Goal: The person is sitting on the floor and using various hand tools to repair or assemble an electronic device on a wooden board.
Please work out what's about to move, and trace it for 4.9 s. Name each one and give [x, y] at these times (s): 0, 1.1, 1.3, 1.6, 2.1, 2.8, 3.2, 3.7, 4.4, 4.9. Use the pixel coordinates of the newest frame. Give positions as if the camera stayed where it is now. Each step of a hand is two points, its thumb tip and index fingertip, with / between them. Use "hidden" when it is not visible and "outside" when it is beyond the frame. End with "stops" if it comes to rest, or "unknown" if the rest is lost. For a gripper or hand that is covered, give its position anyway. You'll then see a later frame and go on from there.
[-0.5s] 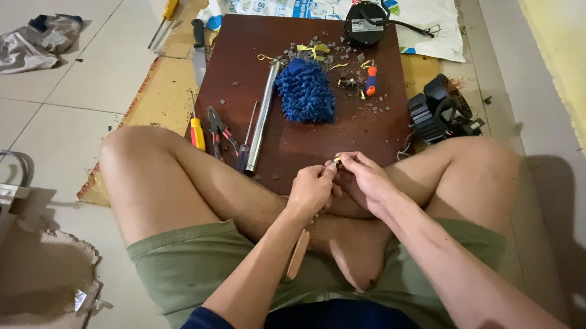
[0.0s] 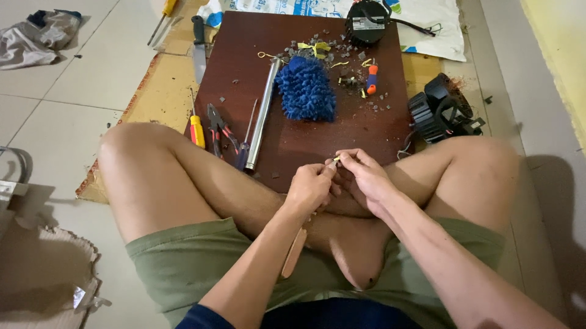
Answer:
wooden-handled knife: [303, 232] [305, 234] [307, 224] [308, 228] [308, 228] [311, 224] [310, 223] [307, 221] [310, 225] [314, 226]
left hand: [335, 167]/[340, 177] [333, 169]/[340, 179] [317, 159]/[328, 168] [327, 163]/[337, 174] [328, 165]/[336, 176] [328, 164]/[337, 176] [325, 163]/[336, 174] [318, 160]/[326, 171] [328, 166]/[337, 179] [323, 164]/[333, 175]

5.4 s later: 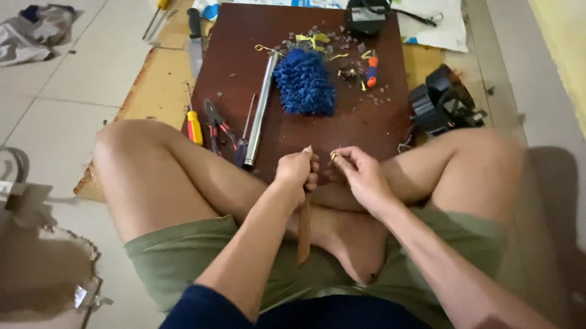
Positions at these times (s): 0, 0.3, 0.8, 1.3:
wooden-handled knife: [305, 210] [306, 219] [309, 220] [310, 224]
left hand: [307, 149]/[318, 159] [332, 160]/[338, 172] stops

